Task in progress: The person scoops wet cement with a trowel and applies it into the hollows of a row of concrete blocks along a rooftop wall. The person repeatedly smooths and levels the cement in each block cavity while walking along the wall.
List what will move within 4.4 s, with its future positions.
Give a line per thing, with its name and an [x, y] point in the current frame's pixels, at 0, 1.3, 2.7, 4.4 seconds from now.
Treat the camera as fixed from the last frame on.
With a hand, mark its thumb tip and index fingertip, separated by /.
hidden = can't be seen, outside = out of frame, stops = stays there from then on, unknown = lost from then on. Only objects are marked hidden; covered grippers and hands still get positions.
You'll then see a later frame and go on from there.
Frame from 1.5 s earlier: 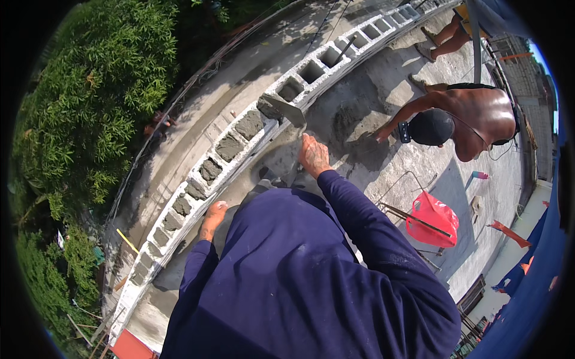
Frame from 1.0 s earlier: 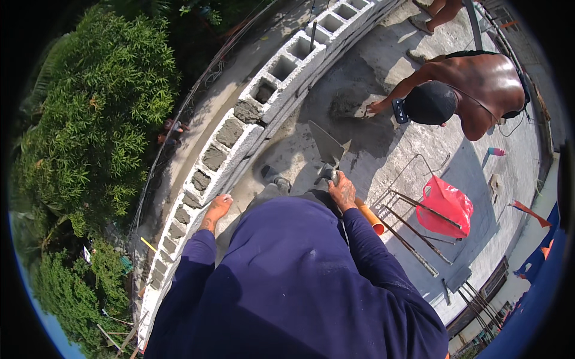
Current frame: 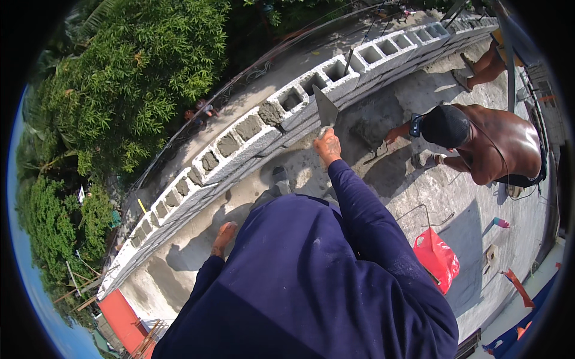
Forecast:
metal masonry trowel: [326, 111] [340, 143] [299, 93] [368, 178]
left hand: [235, 227]/[236, 226] [213, 190]/[215, 189] [219, 188]/[221, 187] [277, 204]/[276, 202]
right hand: [316, 138]/[326, 133] [339, 171]/[347, 171] [293, 137]/[303, 122] [349, 187]/[353, 186]

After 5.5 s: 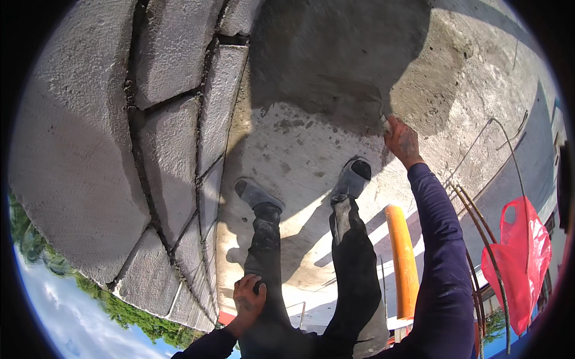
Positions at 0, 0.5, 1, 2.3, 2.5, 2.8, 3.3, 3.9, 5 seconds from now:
metal masonry trowel: [376, 106] [289, 112] [312, 208] hidden [43, 262] [37, 271] [44, 273] outside outside
left hand: [263, 286]/[259, 278] [258, 289]/[254, 281] [265, 286]/[257, 275] [228, 304]/[235, 297] [209, 317]/[215, 308] [222, 325]/[229, 317] [269, 305]/[271, 301] [146, 323]/[148, 307] [242, 311]/[245, 309]
right hand: [387, 131]/[389, 117] [328, 131]/[325, 116] [367, 262]/[372, 231] unknown

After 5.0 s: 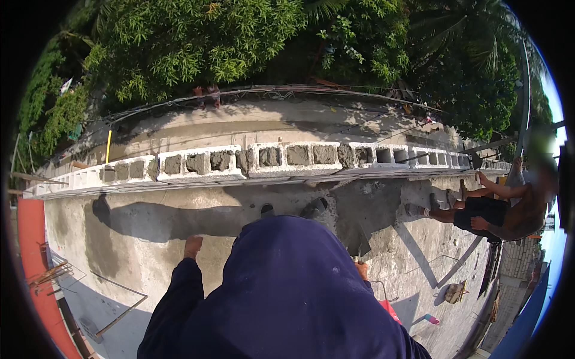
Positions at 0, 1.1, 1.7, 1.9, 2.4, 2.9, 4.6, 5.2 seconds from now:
metal masonry trowel: [358, 244] hidden hidden hidden [256, 186] [124, 253] [196, 177] [297, 276]
left hand: [202, 238]/[202, 240] [247, 236]/[247, 237] [239, 260]/[239, 261] [247, 261]/[244, 260] [236, 195]/[237, 193] [171, 223]/[175, 217] [187, 230]/[189, 226] [159, 238]/[161, 237]
right hand: [350, 261]/[352, 263] [357, 227]/[361, 226] [342, 247]/[343, 244] [344, 254]/[347, 251] [283, 243]/[285, 233] [166, 288]/[164, 269] [219, 219]/[225, 204] [278, 283]/[283, 282]

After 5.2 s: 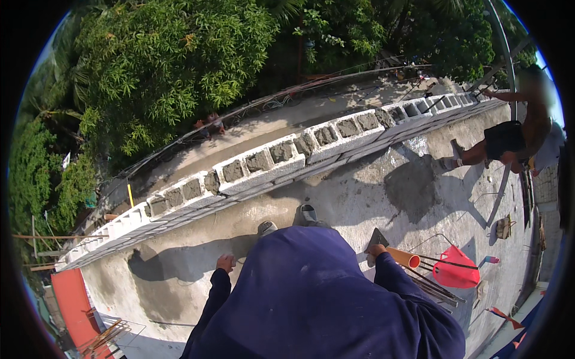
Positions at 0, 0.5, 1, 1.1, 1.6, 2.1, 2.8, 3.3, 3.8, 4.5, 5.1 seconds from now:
metal masonry trowel: [376, 242] [343, 213] [318, 148] [314, 148] [312, 147] [304, 170] [285, 175] [296, 169] [300, 178] [303, 176] [303, 175]
left hand: [232, 253]/[232, 252] [217, 244]/[218, 245] [213, 244]/[215, 243] [214, 258]/[216, 257] [209, 259]/[212, 259] [218, 255]/[221, 253] [184, 232]/[186, 230] [197, 250]/[199, 250] [212, 255]/[213, 251] [206, 275]/[213, 271] [191, 269]/[200, 262]
right hand: [361, 256]/[365, 254] [333, 239]/[341, 237] [313, 178]/[324, 171] [311, 176]/[321, 169] [314, 180]/[322, 170] [298, 201]/[309, 192] [276, 207]/[287, 198] [292, 203]/[302, 193] [301, 209]/[308, 203] [308, 208]/[313, 200] [307, 207]/[314, 197]

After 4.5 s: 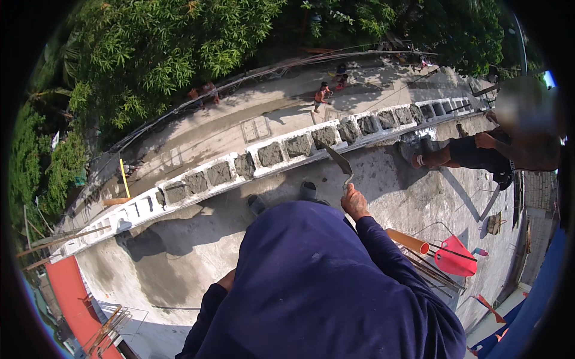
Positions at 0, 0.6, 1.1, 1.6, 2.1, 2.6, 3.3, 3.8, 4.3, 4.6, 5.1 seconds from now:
metal masonry trowel: [341, 163] [343, 162] [341, 164] [341, 164] [342, 164] [341, 163] [342, 161] [343, 160] [345, 162] [346, 163] [361, 188]
left hand: [244, 272]/[249, 265] [234, 270]/[240, 259] [237, 265]/[243, 252] [240, 258]/[249, 248] [243, 257]/[256, 255] [245, 254]/[259, 253] [269, 252]/[277, 247] [275, 252]/[286, 251] [243, 239]/[261, 243] [227, 235]/[246, 243] [213, 234]/[231, 240]
right hand: [346, 196]/[350, 188] [345, 195]/[351, 185] [342, 198]/[346, 191] [339, 199]/[346, 189] [340, 199]/[348, 188] [339, 198]/[348, 186] [348, 197]/[353, 184] [354, 193]/[357, 181] [346, 196]/[352, 187] [342, 197]/[350, 188] [343, 215]/[350, 210]

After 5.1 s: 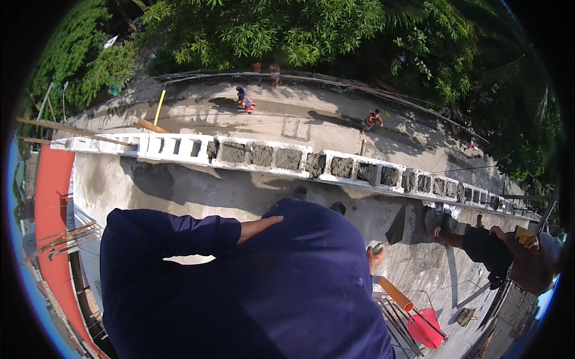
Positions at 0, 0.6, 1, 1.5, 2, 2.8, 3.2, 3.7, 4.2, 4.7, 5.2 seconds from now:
metal masonry trowel: [394, 232] [355, 282] [370, 280] [371, 300] [441, 252] [461, 195] [456, 180] [452, 156] [463, 180] [458, 187] [454, 187]
left hand: [284, 216]/[286, 228] [305, 219]/[300, 223] [353, 243]/[344, 243] [380, 265]/[366, 264] [414, 243]/[401, 254] [427, 240]/[419, 249] [436, 255]/[430, 259] [436, 260]/[430, 264] [437, 246]/[430, 252] [440, 247]/[433, 252] [442, 252]/[437, 255]
right hand: [369, 247]/[375, 246] [335, 284]/[336, 288] [351, 285]/[354, 287] [356, 300]/[356, 302] [427, 273]/[425, 276] [468, 212]/[471, 203] [465, 189]/[464, 188] [459, 172]/[460, 170] [466, 203]/[467, 197] [462, 212]/[463, 206] [459, 212]/[461, 204]

